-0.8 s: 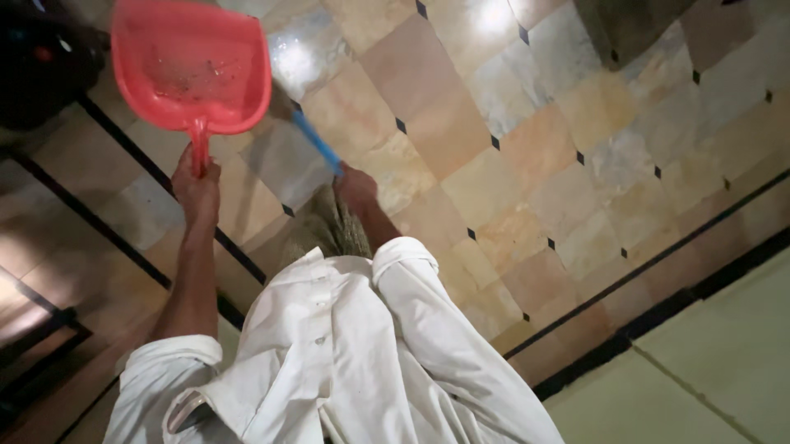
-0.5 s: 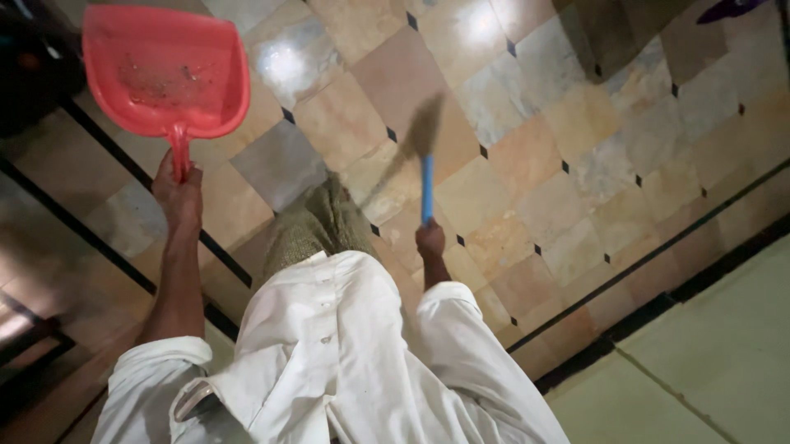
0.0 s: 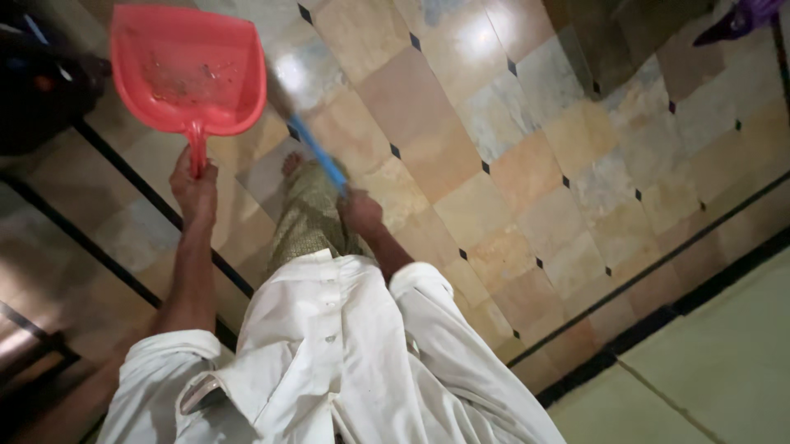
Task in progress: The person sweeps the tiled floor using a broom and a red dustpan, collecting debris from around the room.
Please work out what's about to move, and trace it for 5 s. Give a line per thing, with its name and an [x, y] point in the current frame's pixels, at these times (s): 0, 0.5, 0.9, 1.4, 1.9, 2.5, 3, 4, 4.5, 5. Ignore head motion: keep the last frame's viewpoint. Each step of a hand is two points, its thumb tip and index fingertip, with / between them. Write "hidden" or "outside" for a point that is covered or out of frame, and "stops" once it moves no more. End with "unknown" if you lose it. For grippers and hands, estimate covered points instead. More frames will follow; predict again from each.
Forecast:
red plastic dustpan: [189, 73] [152, 35] [159, 15] outside outside outside outside outside outside outside
broom with blue handle: [304, 133] [407, 142] [309, 84] [391, 98] [281, 38] [416, 97] [246, 4] outside outside outside
left hand: [212, 164]/[198, 143] [179, 138]/[163, 111] [181, 116]/[166, 89] [152, 92]/[143, 69] [149, 82]/[132, 53] [137, 74]/[124, 47] [153, 48]/[137, 20] outside outside outside
right hand: [348, 203]/[347, 184] [403, 203]/[410, 200] [342, 181]/[347, 164] [386, 159]/[390, 155] [313, 141]/[319, 119] [401, 148]/[400, 151] [292, 84]/[298, 67] [309, 33]/[306, 9] [400, 18]/[403, 20] [389, 24]/[396, 23]

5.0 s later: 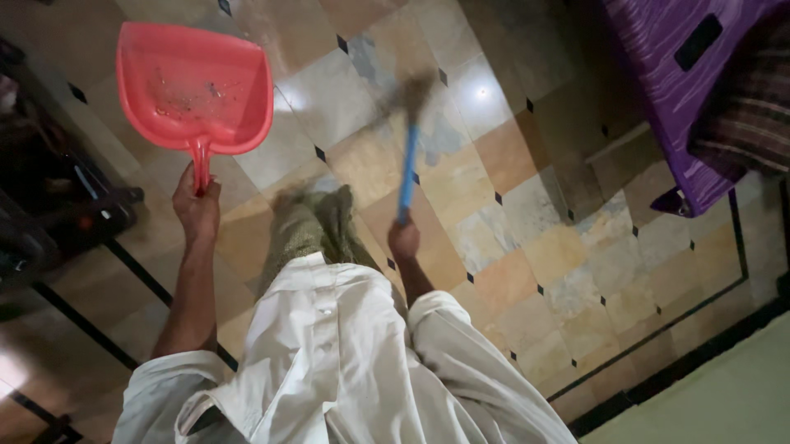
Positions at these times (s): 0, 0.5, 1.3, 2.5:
red plastic dustpan: [195, 91] [159, 69] [125, 15] outside
broom with blue handle: [412, 138] [311, 96] [238, 75] outside
left hand: [216, 182]/[201, 160] [180, 161]/[165, 138] [151, 114]/[137, 91] [190, 75]/[177, 54]
right hand: [395, 213]/[401, 207] [351, 168]/[354, 161] [283, 137]/[290, 117] [352, 61]/[358, 57]

